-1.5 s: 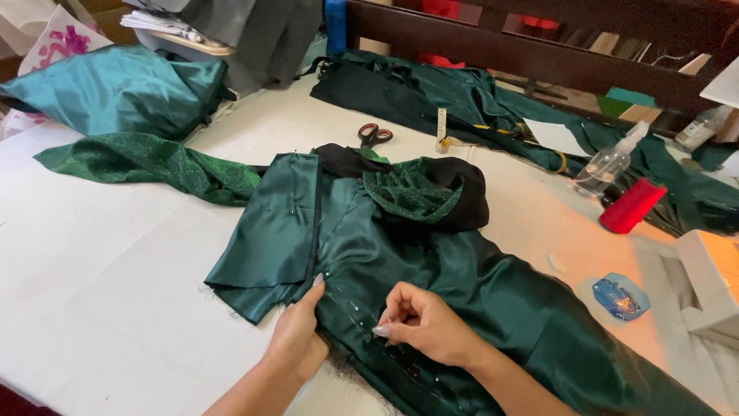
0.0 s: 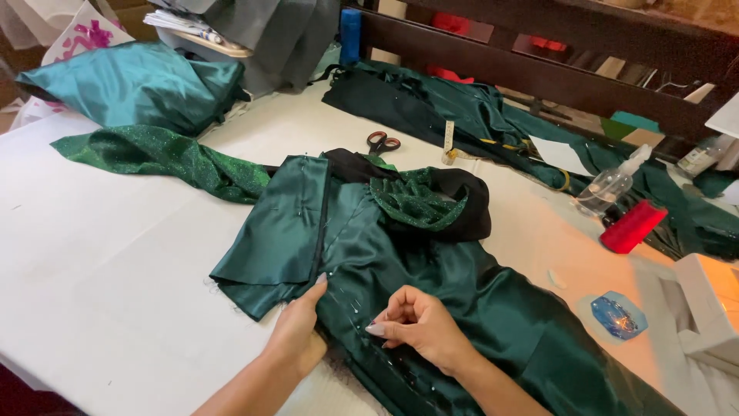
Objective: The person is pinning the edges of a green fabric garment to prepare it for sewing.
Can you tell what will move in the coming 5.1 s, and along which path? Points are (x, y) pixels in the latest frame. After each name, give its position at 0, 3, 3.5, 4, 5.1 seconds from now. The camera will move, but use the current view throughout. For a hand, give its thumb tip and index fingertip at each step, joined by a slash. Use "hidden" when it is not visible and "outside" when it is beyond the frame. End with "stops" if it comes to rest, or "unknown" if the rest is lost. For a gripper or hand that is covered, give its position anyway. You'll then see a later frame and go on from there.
dark green satin dress with glittery sash: (421, 280) (421, 306) hidden hidden (449, 303)
sewing pin: hidden hidden hidden (632, 302) (371, 256)
left hand: (323, 277)/(330, 270) (301, 276)/(303, 240) unknown
right hand: (373, 327)/(391, 317) (704, 361)/(688, 360) (621, 319)/(612, 314) (648, 313)/(633, 298) (394, 246)/(395, 240)

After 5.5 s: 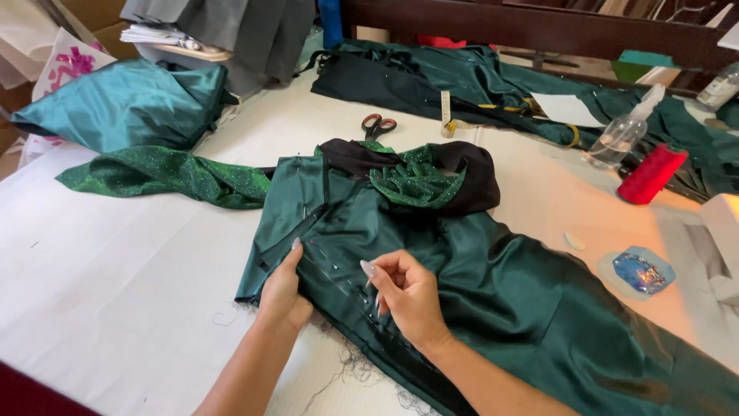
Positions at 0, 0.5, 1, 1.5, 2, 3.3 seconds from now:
sewing pin: (368, 278) (356, 275) (355, 281) (347, 284) (349, 287) (355, 290)
right hand: (367, 266)/(369, 266) (366, 270)/(367, 270) (364, 274)/(365, 274) (355, 284)/(356, 278) (358, 289)/(362, 281) (363, 292)/(364, 286)

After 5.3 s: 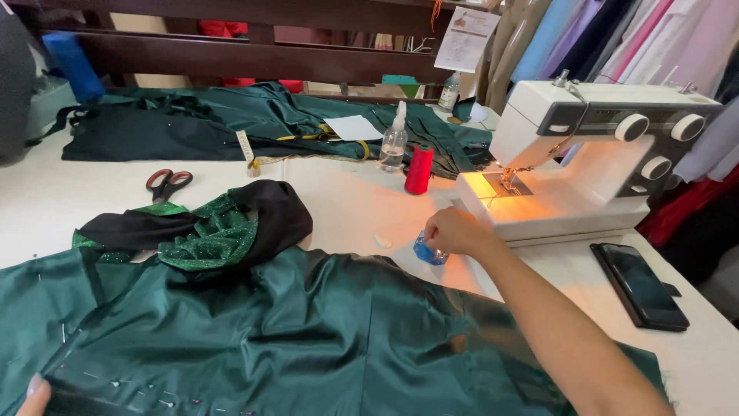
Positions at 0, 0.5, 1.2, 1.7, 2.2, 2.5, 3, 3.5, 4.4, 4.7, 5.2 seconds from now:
dark green satin dress with glittery sash: hidden hidden (287, 329) (256, 334) (248, 338) (252, 336) (256, 333) (253, 333) (262, 325) stops
sewing pin: hidden (426, 237) (405, 205) (94, 340) (87, 364) (89, 365) (79, 379) (78, 390) (104, 381) stops
right hand: (432, 243)/(426, 241) (433, 242)/(426, 241) (418, 210)/(408, 202) (102, 328)/(112, 320) (93, 355)/(101, 347) (91, 359)/(98, 351) (86, 378)/(93, 363) (80, 390)/(97, 378) (114, 378)/(121, 362) stops

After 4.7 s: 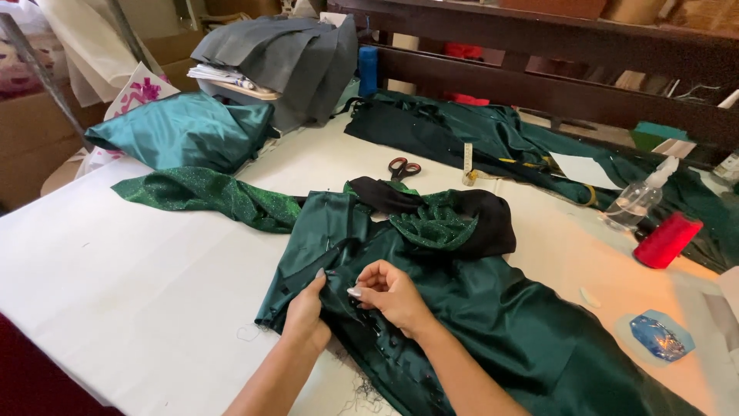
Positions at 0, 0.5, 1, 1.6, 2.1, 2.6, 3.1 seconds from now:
left hand: (324, 269)/(331, 271) (324, 269)/(330, 270) (324, 266)/(332, 270) (330, 247)/(326, 272) (307, 239)/(323, 249) (309, 236)/(285, 239) (317, 267)/(301, 249)
right hand: (352, 291)/(361, 283) (354, 291)/(359, 282) (350, 281)/(369, 279) (379, 245)/(385, 243) (393, 271)/(393, 262) (390, 324)/(385, 300) (389, 357)/(379, 316)

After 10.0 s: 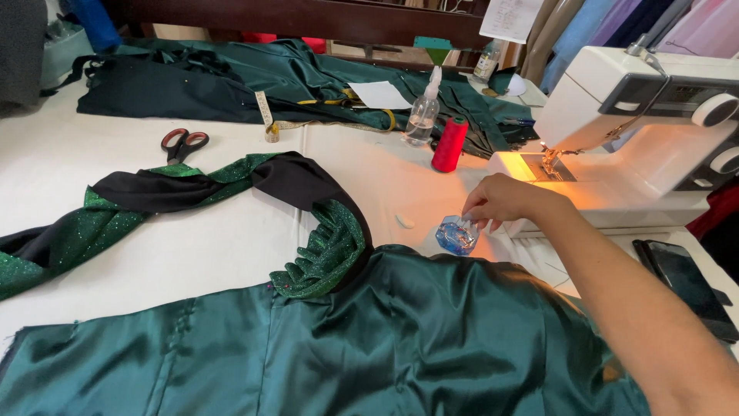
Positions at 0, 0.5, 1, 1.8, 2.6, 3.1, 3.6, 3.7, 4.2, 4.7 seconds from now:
dark green satin dress with glittery sash: (346, 335) (346, 335) (326, 362) (298, 387) (299, 391) (307, 375) (296, 378) (296, 380) (302, 377) (306, 372)
sewing pin: (466, 221) (467, 222) (433, 217) (227, 382) (185, 390) outside outside outside outside outside
right hand: (471, 218)/(463, 216) (472, 215)/(469, 217) (438, 220)/(431, 215) (241, 368)/(233, 378) (194, 381)/(189, 384) outside outside outside outside outside

